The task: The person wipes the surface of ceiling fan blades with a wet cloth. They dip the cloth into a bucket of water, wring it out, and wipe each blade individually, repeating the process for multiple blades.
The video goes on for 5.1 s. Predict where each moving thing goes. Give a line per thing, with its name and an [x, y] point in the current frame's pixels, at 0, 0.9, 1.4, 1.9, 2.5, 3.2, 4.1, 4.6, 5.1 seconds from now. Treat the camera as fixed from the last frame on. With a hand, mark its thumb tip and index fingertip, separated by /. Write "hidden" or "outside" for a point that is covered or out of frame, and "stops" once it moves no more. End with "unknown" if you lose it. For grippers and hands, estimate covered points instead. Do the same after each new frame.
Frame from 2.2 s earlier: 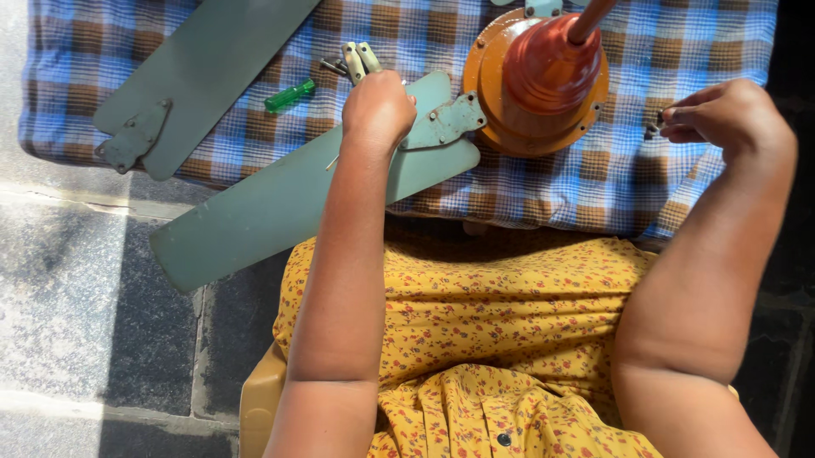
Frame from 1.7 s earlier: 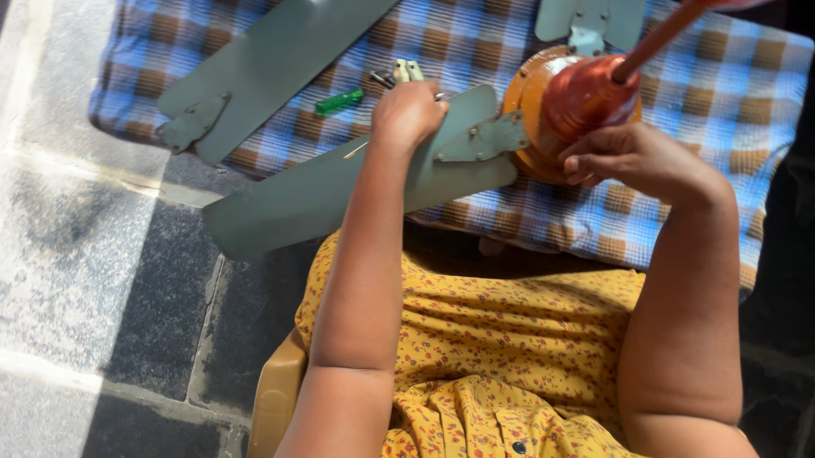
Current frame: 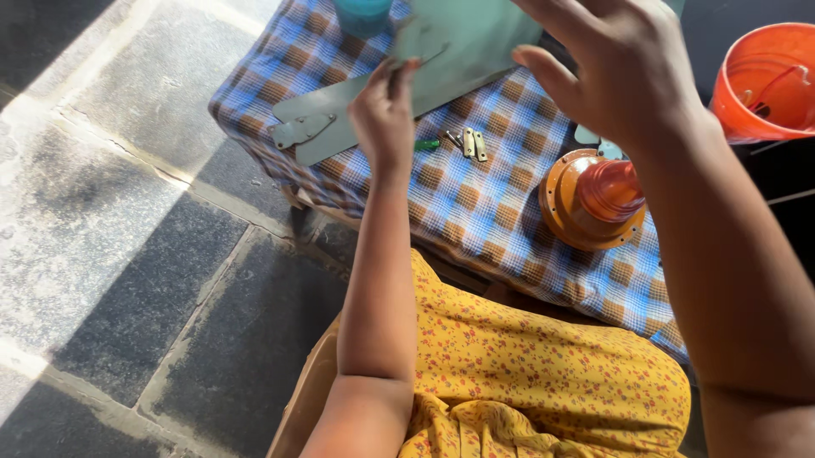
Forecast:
grey-green fan blade: [465, 38] [390, 68] [430, 71] stops
grey-green fan blade: [596, 137] [596, 137] [596, 137] [687, 150] [743, 286] [733, 314] [748, 322] stops
orange fan motor with downrod: [601, 193] [601, 193] [611, 174] [608, 178] [608, 172] [615, 170] [639, 158] stops
thin yellow screwdriver: hidden hidden hidden [512, 196] [512, 196] hidden [664, 198] [675, 205] [678, 209]
left hand: [408, 71]/[414, 70] [325, 127]/[286, 148] [592, 215]/[585, 166] [554, 214]/[558, 159] [555, 208]/[563, 170] [574, 177]/[583, 172] [642, 204]/[651, 193] [643, 206]/[658, 191] [671, 210]/[675, 203]
right hand: [528, 56]/outside [693, 218]/[707, 197] [619, 186]/[648, 150] [597, 231]/[620, 215] [563, 227]/[561, 215] [550, 237]/[553, 213] [633, 224]/[629, 221] [636, 212]/[644, 214] [634, 211]/[639, 213]

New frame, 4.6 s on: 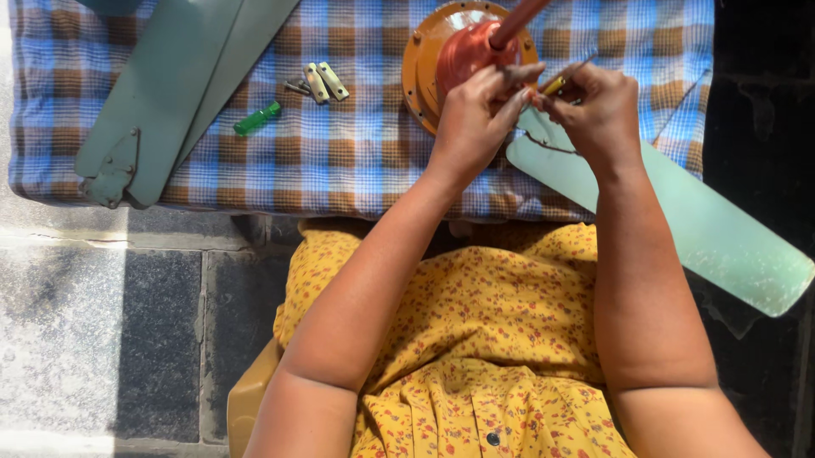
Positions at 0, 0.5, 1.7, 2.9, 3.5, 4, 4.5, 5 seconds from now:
left hand: [528, 95]/[538, 65] [567, 79]/[570, 67] [569, 75]/[571, 62] [554, 84]/[556, 71] [544, 76]/[538, 67] [544, 80]/[534, 69] [544, 86]/[543, 68] [548, 84]/[536, 74]
right hand: [535, 94]/[547, 92] [534, 93]/[542, 91] [536, 91]/[545, 88] [525, 103]/[525, 98] [518, 103]/[523, 92] [520, 101]/[523, 92] [520, 97]/[521, 83] [516, 102]/[517, 93]

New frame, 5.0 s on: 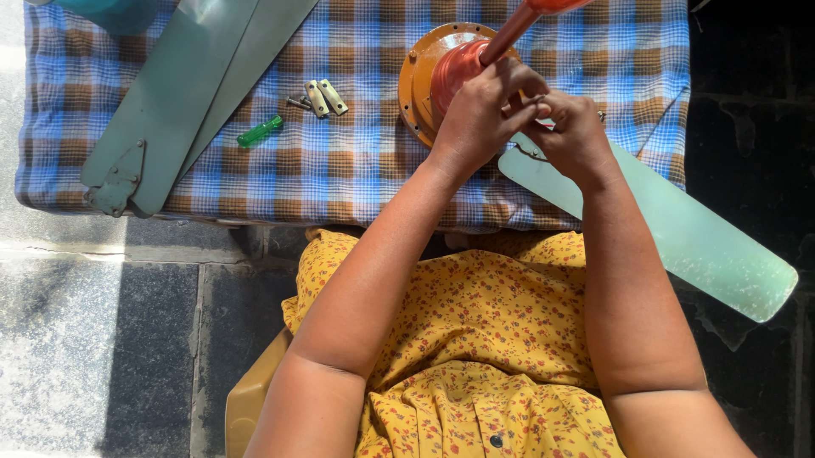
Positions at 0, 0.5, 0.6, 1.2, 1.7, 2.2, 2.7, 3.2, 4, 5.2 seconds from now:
left hand: [545, 104]/[534, 94] [529, 99]/[527, 89] [530, 98]/[527, 89] [563, 84]/[566, 63] [568, 80]/[585, 50] [575, 69]/[587, 48] [574, 72]/[589, 50] [575, 69]/[584, 56] [579, 70]/[580, 62] [575, 65]/[565, 63]
right hand: [514, 120]/[515, 112] [514, 165]/[512, 154] [513, 152]/[514, 143] [560, 80]/[569, 83] [559, 75]/[566, 83] [554, 75]/[564, 86] [551, 78]/[562, 85] [556, 79]/[561, 76] [554, 85]/[555, 82] [544, 92]/[554, 82]

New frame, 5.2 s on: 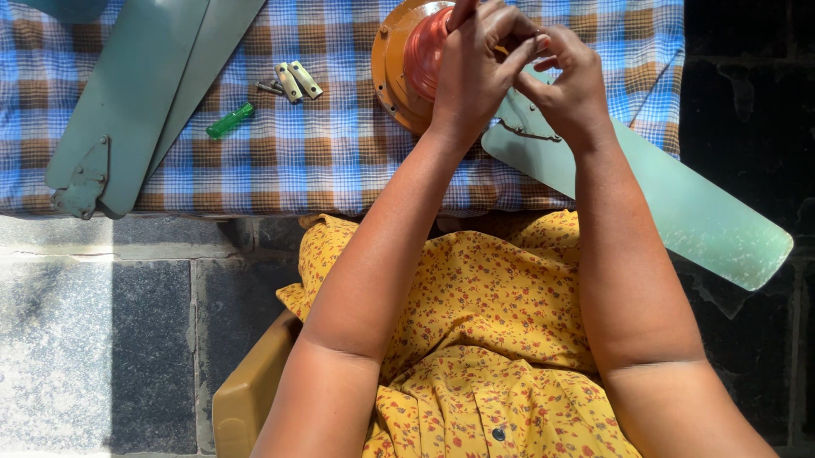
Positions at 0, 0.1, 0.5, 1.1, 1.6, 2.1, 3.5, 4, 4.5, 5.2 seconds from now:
thin yellow screwdriver: hidden hidden hidden hidden hidden hidden [561, 18] [551, 34] [544, 46] [621, 60]
left hand: [542, 35]/[531, 33] [545, 38]/[523, 37] [543, 40]/[536, 26] [543, 37]/[532, 27] [541, 42]/[545, 24] [541, 38]/[538, 25] [481, 268]/[474, 203] unknown
right hand: [514, 67]/[524, 55] [514, 57]/[531, 55] [520, 66]/[520, 55] [520, 64]/[519, 52] [521, 61]/[528, 57] [525, 58]/[521, 48] [543, 26]/[546, 20] [544, 0]/[546, 4] [517, 71]/[533, 61] [592, 81]/[600, 74]

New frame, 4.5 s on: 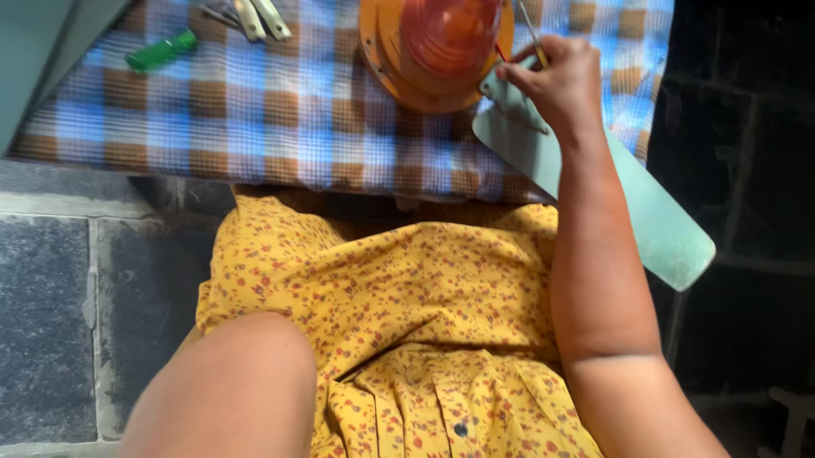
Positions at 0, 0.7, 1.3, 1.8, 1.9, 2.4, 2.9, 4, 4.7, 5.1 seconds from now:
grey-green fan blade: [639, 204] [639, 204] [597, 174] [634, 235] [604, 277] [459, 454] [144, 192] [269, 78] [243, 85] [243, 85]
orange fan motor with downrod: [441, 38] [441, 38] [441, 38] [441, 38] [441, 38] [441, 38] [441, 38] [441, 38] [432, 21] [428, 20]
thin yellow screwdriver: [537, 48] [605, 71] [584, 82] [713, 195] [759, 249] hidden [597, 132] [599, 116] [589, 133] [589, 133]
right hand: [509, 71]/[525, 62] [571, 89]/[579, 82] [554, 94]/[571, 93] [615, 151]/[625, 135] [589, 192]/[606, 173] outside [570, 121]/[582, 116] [583, 121]/[602, 106] [439, 138]/[459, 95] [450, 122]/[450, 96]

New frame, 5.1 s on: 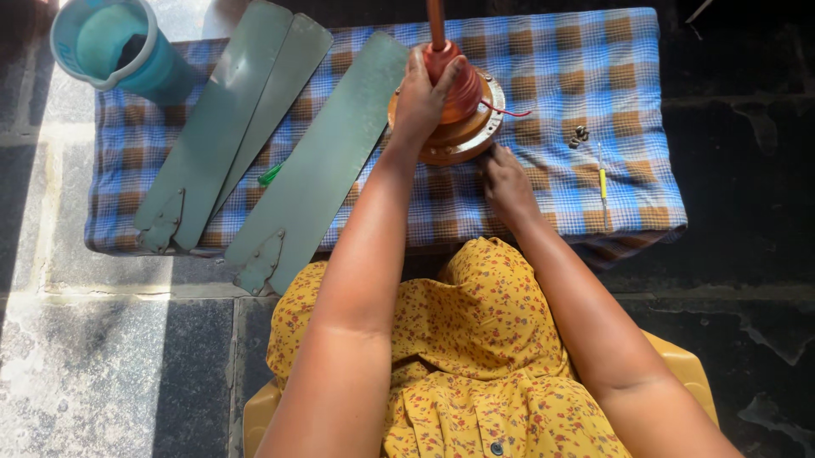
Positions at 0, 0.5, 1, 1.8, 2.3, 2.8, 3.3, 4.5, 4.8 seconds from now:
orange fan motor with downrod: [451, 99] [454, 98] [466, 101] [462, 98] [463, 106] [472, 109] [472, 107] stops
small teal bucket: [121, 48] [121, 48] [121, 48] [121, 48] [121, 48] [188, 74] [155, 60] [405, 230] [404, 218]
left hand: [460, 61]/[432, 44] [471, 76]/[437, 46] [477, 126]/[441, 64] [453, 139]/[411, 77] [260, 58]/[232, 55] [160, 45]/[183, 55] [119, 46]/[136, 35] [334, 186]/[325, 180] [284, 163]/[286, 156]
right hand: [486, 175]/[485, 154] [582, 152]/[580, 146] [498, 122]/[508, 78] [477, 116]/[495, 54] [480, 127]/[494, 65] [475, 141]/[500, 78] [477, 138]/[497, 76] [478, 179]/[486, 148] [476, 164]/[482, 143]

